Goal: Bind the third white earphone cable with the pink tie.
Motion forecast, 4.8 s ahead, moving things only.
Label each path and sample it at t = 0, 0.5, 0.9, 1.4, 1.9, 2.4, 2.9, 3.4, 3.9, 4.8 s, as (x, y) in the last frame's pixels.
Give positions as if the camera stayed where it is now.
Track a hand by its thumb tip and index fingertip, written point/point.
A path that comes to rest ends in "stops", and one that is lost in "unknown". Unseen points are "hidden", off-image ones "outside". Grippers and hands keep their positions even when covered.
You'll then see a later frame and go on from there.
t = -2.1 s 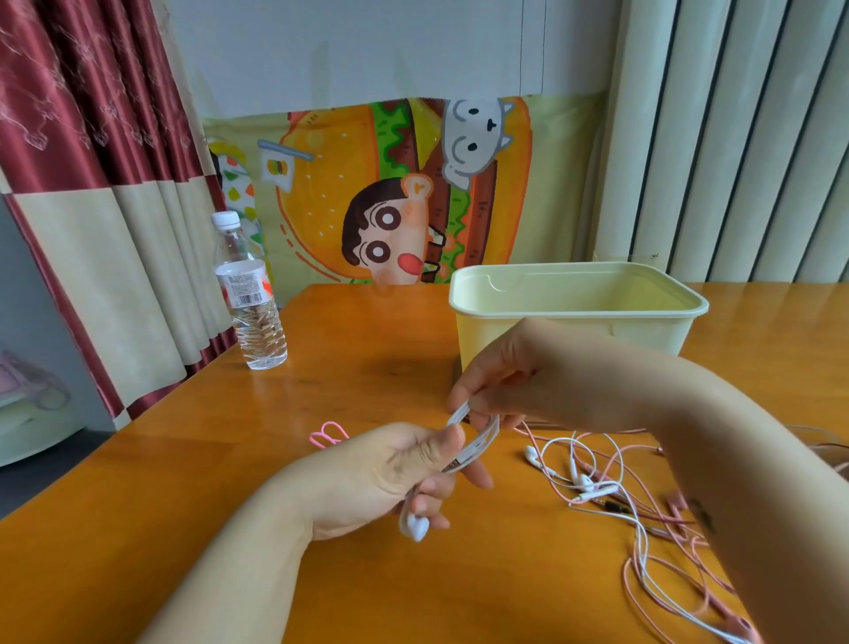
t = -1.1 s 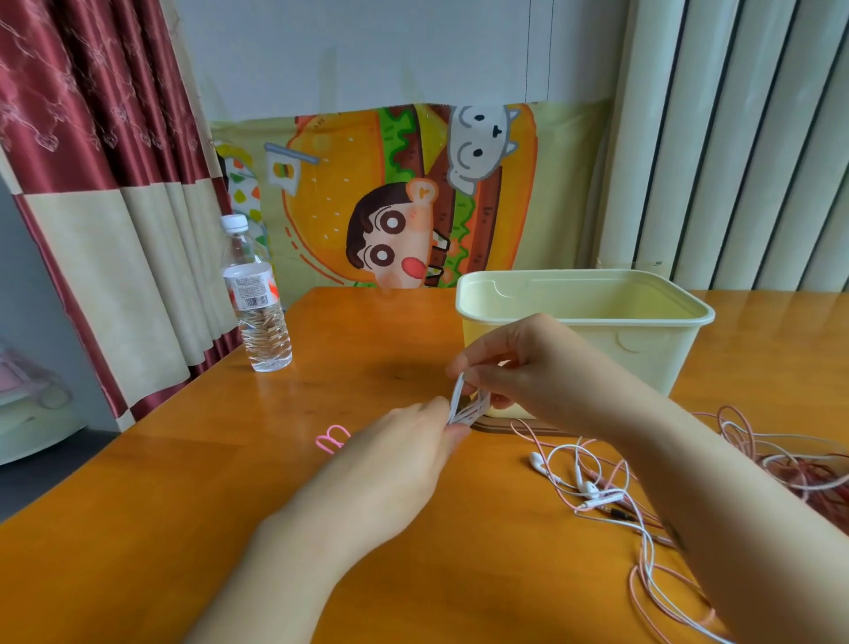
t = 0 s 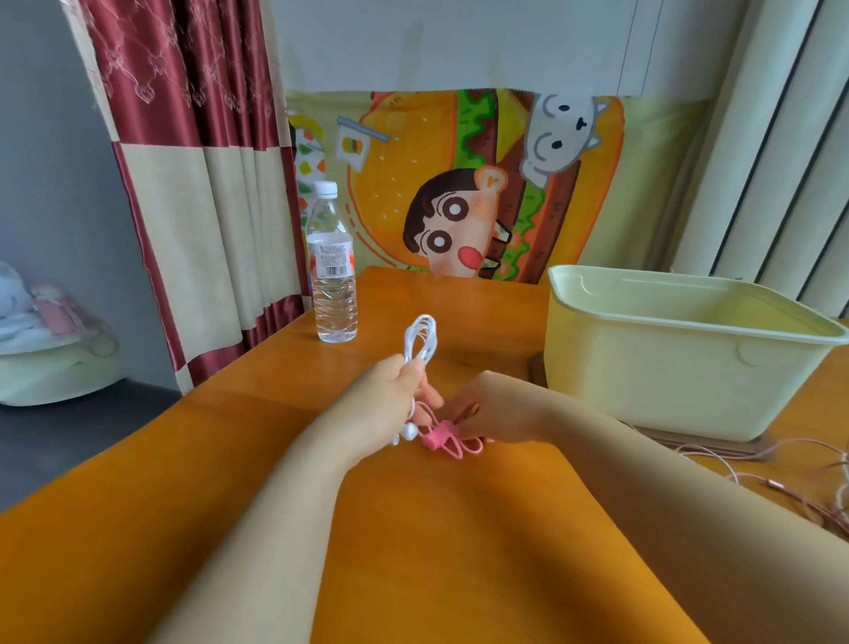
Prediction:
white earphones: (417, 361) (427, 372) (425, 369) (490, 371) (520, 388) (507, 377) (513, 362) (500, 366) (499, 383) (563, 441)
pink cable tie: (458, 444) (453, 439) (477, 405) (541, 414) (545, 418) (546, 398) (551, 384) (543, 381) (587, 402) (580, 478)
left hand: (418, 355)/(433, 391) (427, 376)/(430, 408) (423, 372)/(431, 399) (491, 355)/(508, 393) (535, 369)/(544, 417) (517, 361)/(544, 397) (537, 346)/(554, 382) (508, 350)/(539, 373) (503, 373)/(517, 410) (563, 418)/(560, 475)
right hand: (450, 426)/(442, 427) (447, 438)/(442, 427) (472, 400)/(473, 390) (524, 400)/(520, 394) (526, 404)/(534, 405) (530, 394)/(532, 391) (532, 379)/(535, 374) (541, 373)/(552, 388) (568, 359)/(567, 364) (531, 394)/(524, 412)

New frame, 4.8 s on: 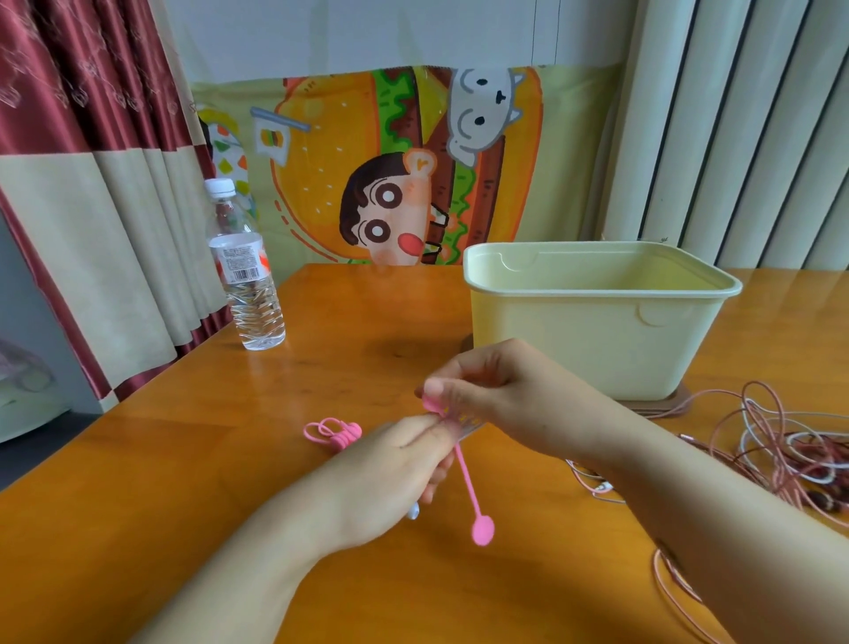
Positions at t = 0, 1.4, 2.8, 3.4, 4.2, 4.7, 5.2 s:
white earphones: (458, 430) (505, 462) (404, 363) (421, 385) (433, 386) (420, 397) (417, 387)
pink cable tie: (464, 469) (485, 429) (410, 357) (423, 384) (436, 377) (425, 390) (425, 381)
left hand: (460, 405)/(453, 466) (483, 427)/(456, 491) (394, 340)/(420, 340) (434, 366)/(454, 371) (433, 366)/(459, 352) (417, 368)/(438, 371) (415, 351)/(431, 355)
right hand: (421, 385)/(422, 404) (481, 428)/(478, 441) (431, 376)/(425, 373) (442, 385)/(427, 375) (442, 371)/(437, 376) (428, 389)/(431, 394) (431, 384)/(433, 389)

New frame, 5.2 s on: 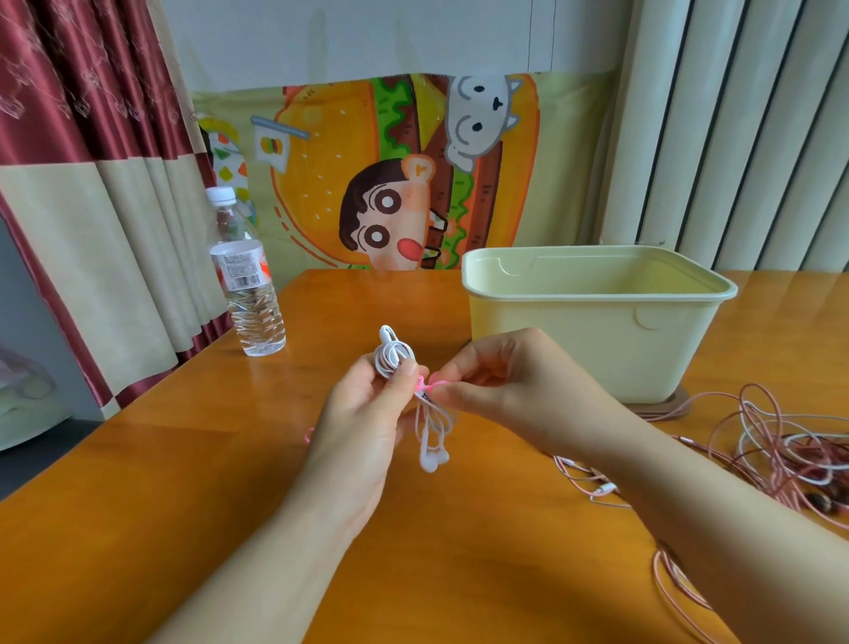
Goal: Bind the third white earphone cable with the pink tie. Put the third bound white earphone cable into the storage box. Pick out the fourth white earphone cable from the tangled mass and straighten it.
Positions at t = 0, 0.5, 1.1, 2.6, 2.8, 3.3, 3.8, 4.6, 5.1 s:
white earphones: (417, 392) (429, 392) (443, 414) hidden hidden hidden hidden hidden hidden
pink cable tie: (424, 386) (430, 379) (460, 414) hidden hidden hidden hidden hidden hidden
white earphones: (597, 486) (597, 486) (597, 486) (597, 486) (597, 486) (597, 486) (847, 578) (621, 362) (479, 288)
left hand: (414, 357)/(430, 360) (426, 365)/(443, 357) (453, 387)/(479, 400) (466, 444)/(482, 435) (468, 453)/(485, 444) (556, 463)/(574, 461) (769, 602)/(745, 577) (448, 217)/(475, 217) (311, 137)/(331, 116)
right hand: (430, 389)/(432, 394) (434, 376)/(438, 363) (441, 381)/(443, 388) (533, 280)/(544, 238) (517, 291)/(510, 285) (668, 450)/(675, 468) outside/(757, 620) (804, 281)/(756, 310) (757, 338)/(753, 360)

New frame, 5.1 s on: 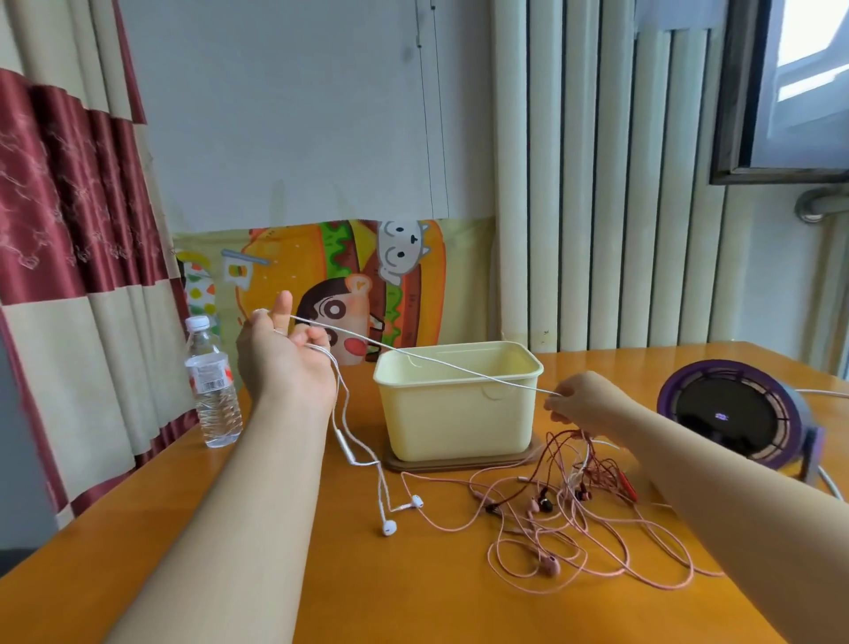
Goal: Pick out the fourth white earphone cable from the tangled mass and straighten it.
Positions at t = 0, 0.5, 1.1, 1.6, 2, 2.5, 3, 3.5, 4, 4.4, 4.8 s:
white earphones: (338, 385) (359, 405) (403, 427) (377, 409) (358, 404) (362, 420) (379, 504) (385, 516) (354, 487) (346, 490) (346, 488)
red and black earphones: (577, 481) (577, 481) (470, 488) (511, 477) (523, 473) (534, 502) (521, 530) (523, 499) (509, 484) (497, 482) (495, 478)
left hand: (264, 312)/(274, 303) (326, 319)/(342, 325) (452, 364)/(476, 380) (357, 326)/(359, 341) (308, 325)/(315, 340) (319, 336)/(328, 351) (372, 480)/(370, 505) (429, 414)/(419, 422) (458, 441)/(463, 434) (456, 449)/(456, 436) (453, 447)/(461, 433)
right hand: (544, 399)/(548, 413) (526, 310)/(516, 371) (466, 332)/(454, 289) (482, 407)/(493, 431) (511, 409)/(507, 426) (530, 439)/(536, 448) (513, 496)/(481, 485) (489, 456)/(485, 451) (474, 466)/(457, 447) (462, 443)/(467, 442) (459, 448)/(458, 436)

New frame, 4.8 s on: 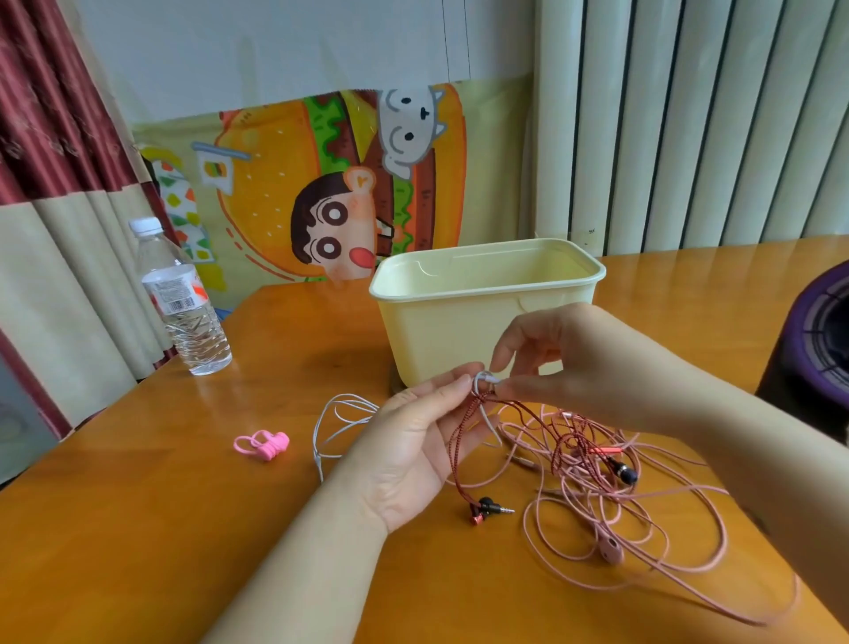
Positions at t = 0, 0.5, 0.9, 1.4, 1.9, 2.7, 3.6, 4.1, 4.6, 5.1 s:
red and black earphones: (547, 438) (555, 454) (551, 452) (545, 444) (539, 443) (552, 450) (560, 440) (543, 433) (539, 441) (537, 440)
left hand: (478, 387)/(490, 367) (505, 406)/(489, 373) (464, 376)/(463, 361) (486, 396)/(494, 381) (471, 395)/(490, 382) (474, 365)/(490, 366) (436, 351)/(447, 348) (474, 378)/(481, 388) (476, 371)/(485, 385) (478, 384)/(487, 390)
right hand: (487, 389)/(486, 371) (482, 407)/(484, 406) (482, 411)/(492, 406) (486, 376)/(495, 382) (520, 364)/(504, 353) (460, 393)/(455, 377) (486, 368)/(511, 407) (496, 370)/(484, 365) (468, 387)/(468, 372) (487, 382)/(484, 364)

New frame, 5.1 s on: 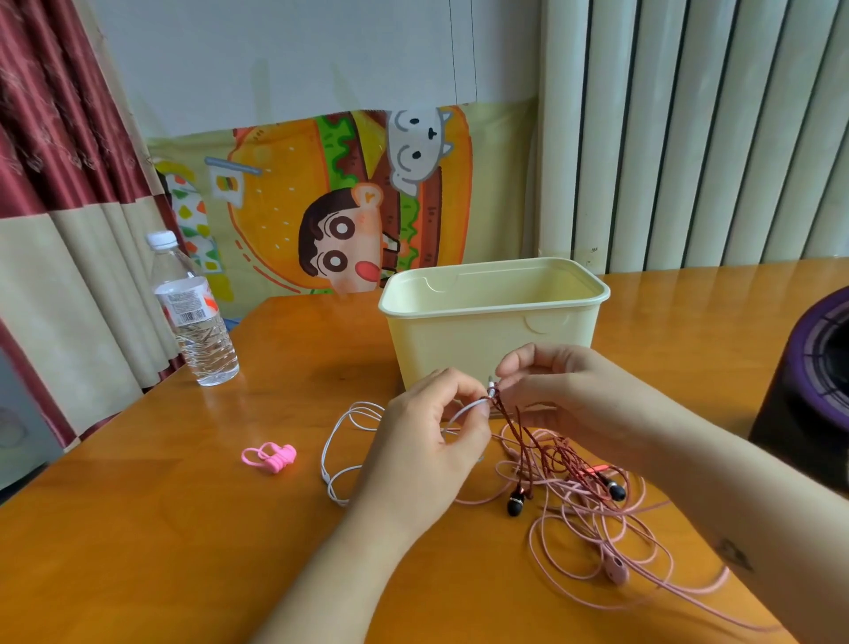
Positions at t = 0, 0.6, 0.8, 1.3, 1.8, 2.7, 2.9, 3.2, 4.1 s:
white earphones: (348, 445) (344, 443) (345, 441) (345, 442) (349, 441) (353, 447) (352, 449) (350, 444) (378, 446)
red and black earphones: (544, 458) (540, 456) (542, 457) (545, 457) (549, 458) (532, 462) (539, 454) (542, 454) (634, 423)
left hand: (487, 401)/(495, 408) (489, 401)/(495, 400) (484, 394)/(489, 399) (473, 387)/(481, 393) (486, 382)/(492, 388) (474, 379)/(483, 379) (477, 374)/(485, 387) (483, 390)/(493, 403) (326, 335)/(337, 332)
right hand: (495, 399)/(492, 381) (487, 389)/(470, 388) (493, 375)/(483, 384) (485, 387)/(481, 393) (503, 388)/(504, 373) (466, 388)/(477, 395) (490, 367)/(491, 377) (508, 357)/(501, 368) (468, 498)/(458, 458)

